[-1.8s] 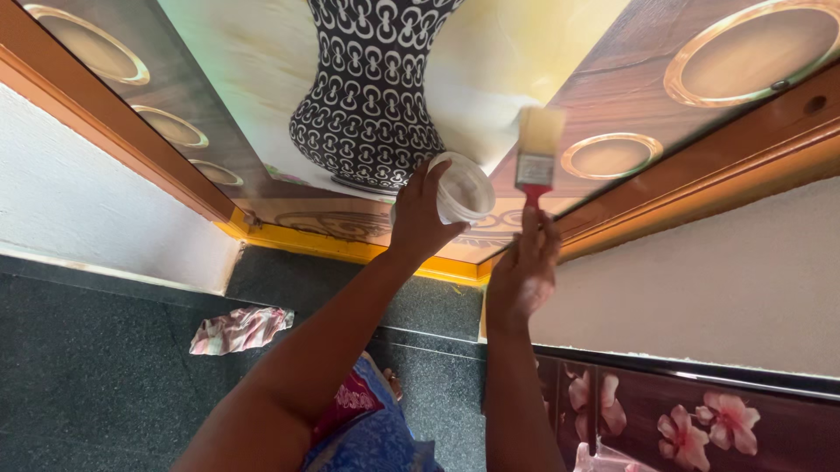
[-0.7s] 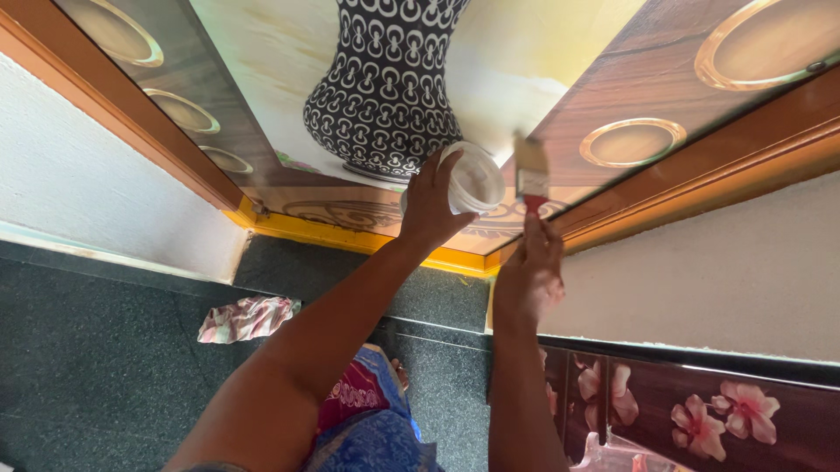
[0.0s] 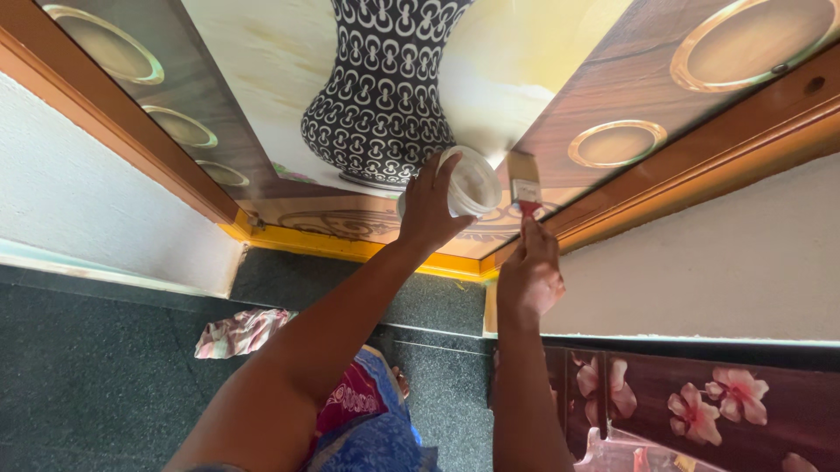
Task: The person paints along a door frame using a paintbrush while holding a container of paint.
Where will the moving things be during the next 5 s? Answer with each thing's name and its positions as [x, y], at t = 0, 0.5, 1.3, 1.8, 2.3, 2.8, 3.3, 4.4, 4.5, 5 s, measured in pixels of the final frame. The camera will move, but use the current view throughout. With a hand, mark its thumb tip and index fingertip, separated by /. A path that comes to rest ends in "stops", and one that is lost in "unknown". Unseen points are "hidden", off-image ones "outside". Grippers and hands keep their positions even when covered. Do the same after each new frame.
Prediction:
red-handled paintbrush: [528, 202] [541, 198] [595, 185] [543, 215] [555, 208] [577, 201] [560, 224] [587, 230] [626, 217] [583, 236]
small white plastic paint container: [463, 185] [471, 186] [472, 187] [475, 191] [478, 190] [479, 190] [481, 193] [492, 199] stops
left hand: [473, 220]/[456, 153] [480, 222]/[465, 154] [481, 222]/[467, 156] [482, 226]/[471, 160] [486, 226]/[474, 158] [487, 227]/[474, 159] [487, 230]/[475, 163] [503, 234]/[481, 167] [505, 238]/[482, 170] [505, 241]/[486, 170]
right hand: [525, 238]/[526, 221] [534, 233]/[537, 219] [582, 227]/[591, 213] [542, 240]/[543, 232] [550, 240]/[554, 228] [573, 238]/[574, 229] [552, 257]/[557, 241] [583, 261]/[587, 249] [615, 252]/[622, 239] [568, 270]/[576, 250]

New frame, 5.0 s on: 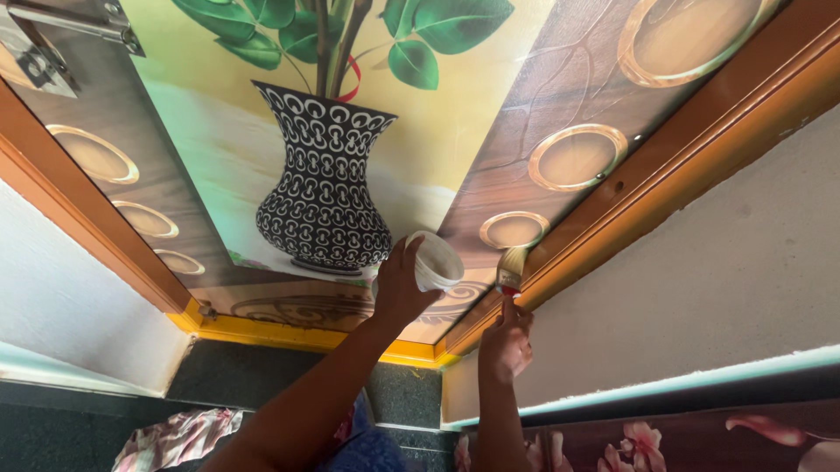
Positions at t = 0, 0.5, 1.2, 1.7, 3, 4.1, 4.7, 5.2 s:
red-handled paintbrush: [508, 287] [529, 270] [523, 289] [530, 283] [519, 280] [515, 282] [513, 295] [519, 311]
small white plastic paint container: [430, 264] [441, 268] [449, 271] [448, 264] [439, 274] [433, 266] [442, 270] [462, 278]
left hand: [442, 296]/[419, 237] [448, 301]/[430, 244] [457, 304]/[442, 245] [457, 298]/[443, 236] [441, 311]/[437, 245] [437, 304]/[431, 237] [444, 308]/[438, 240] [463, 315]/[459, 247]
right hand: [499, 318]/[504, 300] [518, 309]/[526, 288] [499, 321]/[529, 306] [498, 308]/[529, 292] [490, 304]/[512, 287] [494, 310]/[501, 294] [493, 326]/[502, 304] [496, 344]/[515, 322]

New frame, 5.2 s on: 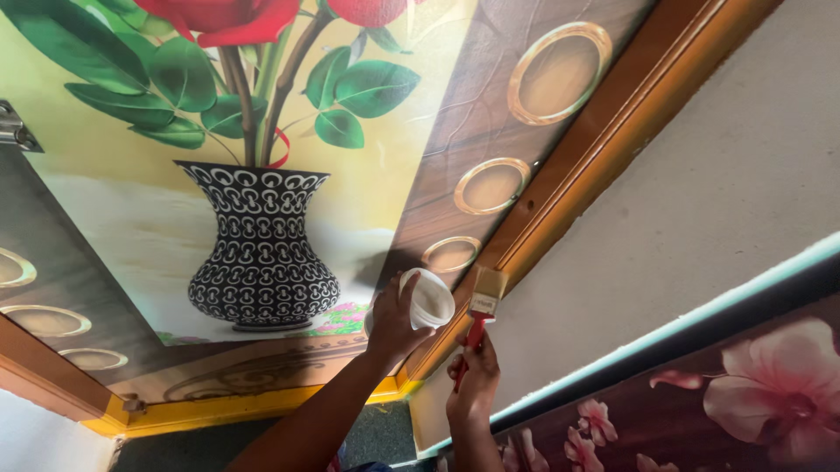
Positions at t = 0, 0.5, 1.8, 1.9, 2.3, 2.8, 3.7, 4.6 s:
red-handled paintbrush: [479, 316] [491, 328] [521, 337] [538, 325] [510, 342] [568, 288] [510, 331] [495, 342]
small white plastic paint container: [424, 300] [441, 302] [462, 331] [464, 334] [463, 335] [467, 336] [463, 320] [458, 320]
left hand: [433, 333]/[415, 274] [451, 336]/[435, 276] [475, 364]/[455, 304] [475, 365]/[456, 307] [475, 367]/[454, 311] [478, 368]/[459, 310] [475, 350]/[454, 294] [469, 349]/[449, 294]
right hand: [467, 350]/[478, 326] [483, 361]/[489, 336] [515, 363]/[520, 350] [530, 354]/[536, 338] [512, 367]/[515, 350] [569, 317]/[570, 298] [512, 352]/[511, 340] [499, 366]/[500, 350]

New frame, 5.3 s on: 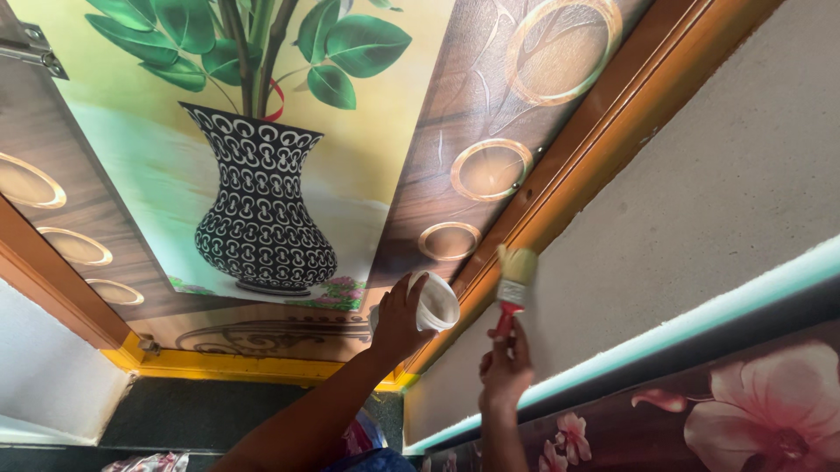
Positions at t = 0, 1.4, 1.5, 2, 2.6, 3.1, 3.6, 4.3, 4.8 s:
red-handled paintbrush: [509, 305] [420, 337] [413, 333] [404, 311] [359, 292] [249, 343] [286, 317] [239, 335] [246, 355]
small white plastic paint container: [430, 303] [405, 310] [402, 310] [371, 303] [320, 303] [274, 296] [272, 327] [261, 313] [278, 334]
left hand: [436, 336]/[425, 275] [408, 345]/[397, 299] [405, 348]/[394, 299] [374, 347]/[356, 283] [325, 356]/[300, 280] [285, 347]/[252, 280] [282, 376]/[256, 306] [274, 368]/[240, 289] [278, 394]/[260, 313]
right hand: [500, 337]/[512, 319] [446, 349]/[423, 340] [442, 356]/[418, 341] [419, 327]/[416, 309] [374, 318]/[384, 299] [241, 370]/[247, 349] [287, 331]/[294, 307] [239, 366]/[245, 340] [241, 368]/[246, 345]

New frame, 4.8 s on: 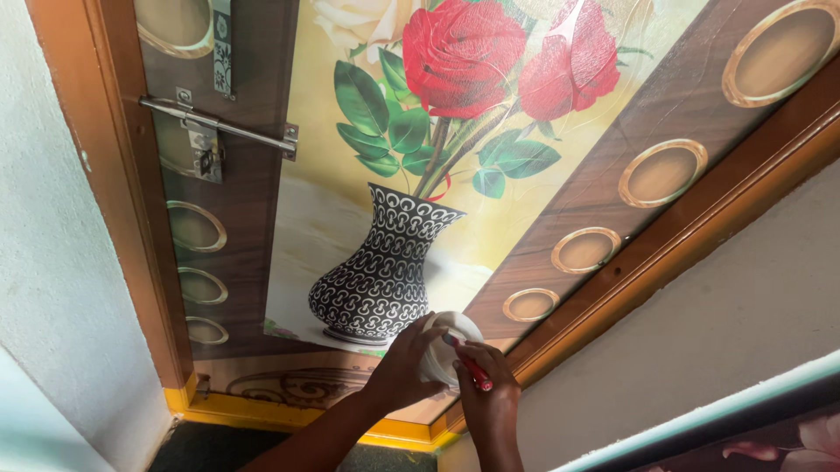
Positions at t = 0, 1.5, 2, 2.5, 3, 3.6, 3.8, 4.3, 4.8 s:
red-handled paintbrush: [462, 353] [500, 359] [535, 358] [581, 356] [630, 348] [657, 351] [621, 363] [653, 351] [630, 362]
small white plastic paint container: [449, 347] [455, 353] [475, 356] [502, 346] [542, 346] [555, 349] [561, 352] [562, 347] [552, 348]
left hand: [444, 393]/[442, 331] [457, 397]/[449, 332] [472, 397]/[467, 334] [499, 383]/[494, 328] [538, 382]/[537, 334] [551, 383]/[552, 340] [556, 389]/[556, 343] [557, 382]/[559, 339] [551, 380]/[547, 337]
right hand: [458, 361]/[463, 346] [500, 373]/[507, 360] [527, 392]/[539, 378] [566, 387]/[580, 370] [616, 378]/[630, 363] [643, 385]/[658, 371] [610, 389]/[622, 374] [643, 383]/[657, 370] [623, 388]/[636, 378]

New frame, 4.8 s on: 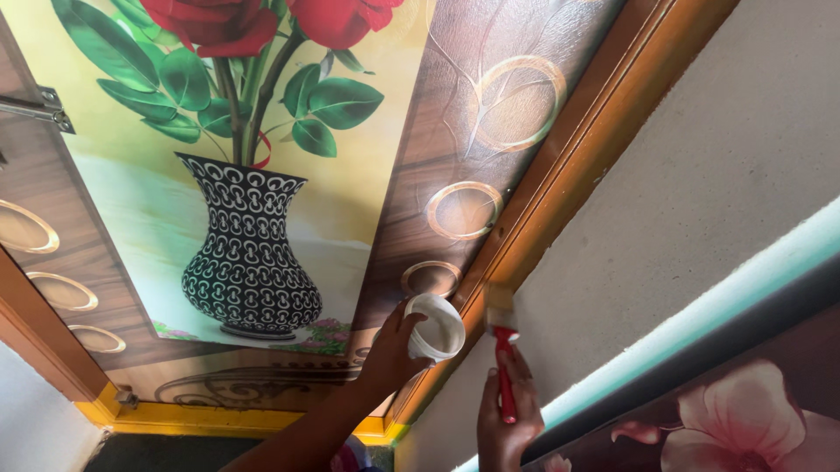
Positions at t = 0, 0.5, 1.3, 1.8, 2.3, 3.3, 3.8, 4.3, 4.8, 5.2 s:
red-handled paintbrush: [503, 337] [478, 346] [468, 354] [479, 350] [478, 352] [464, 369] [489, 326] [481, 292] [459, 269] [446, 262]
small white plastic paint container: [432, 329] [431, 327] [420, 320] [433, 332] [426, 336] [418, 346] [425, 339] [421, 333] [411, 312] [405, 292]
left hand: [433, 368]/[424, 317] [433, 364]/[423, 314] [419, 356]/[411, 311] [433, 367]/[426, 319] [426, 370]/[420, 325] [419, 381]/[413, 334] [423, 377]/[414, 330] [419, 370]/[410, 322] [412, 352]/[402, 301] [403, 331]/[396, 281]
right hand: [496, 370]/[508, 355] [473, 371]/[482, 354] [461, 381]/[471, 362] [470, 380]/[480, 360] [472, 381]/[481, 362] [461, 394]/[471, 376] [478, 371]/[486, 346] [465, 337]/[469, 313] [439, 307]/[444, 283] [431, 288]/[437, 265]

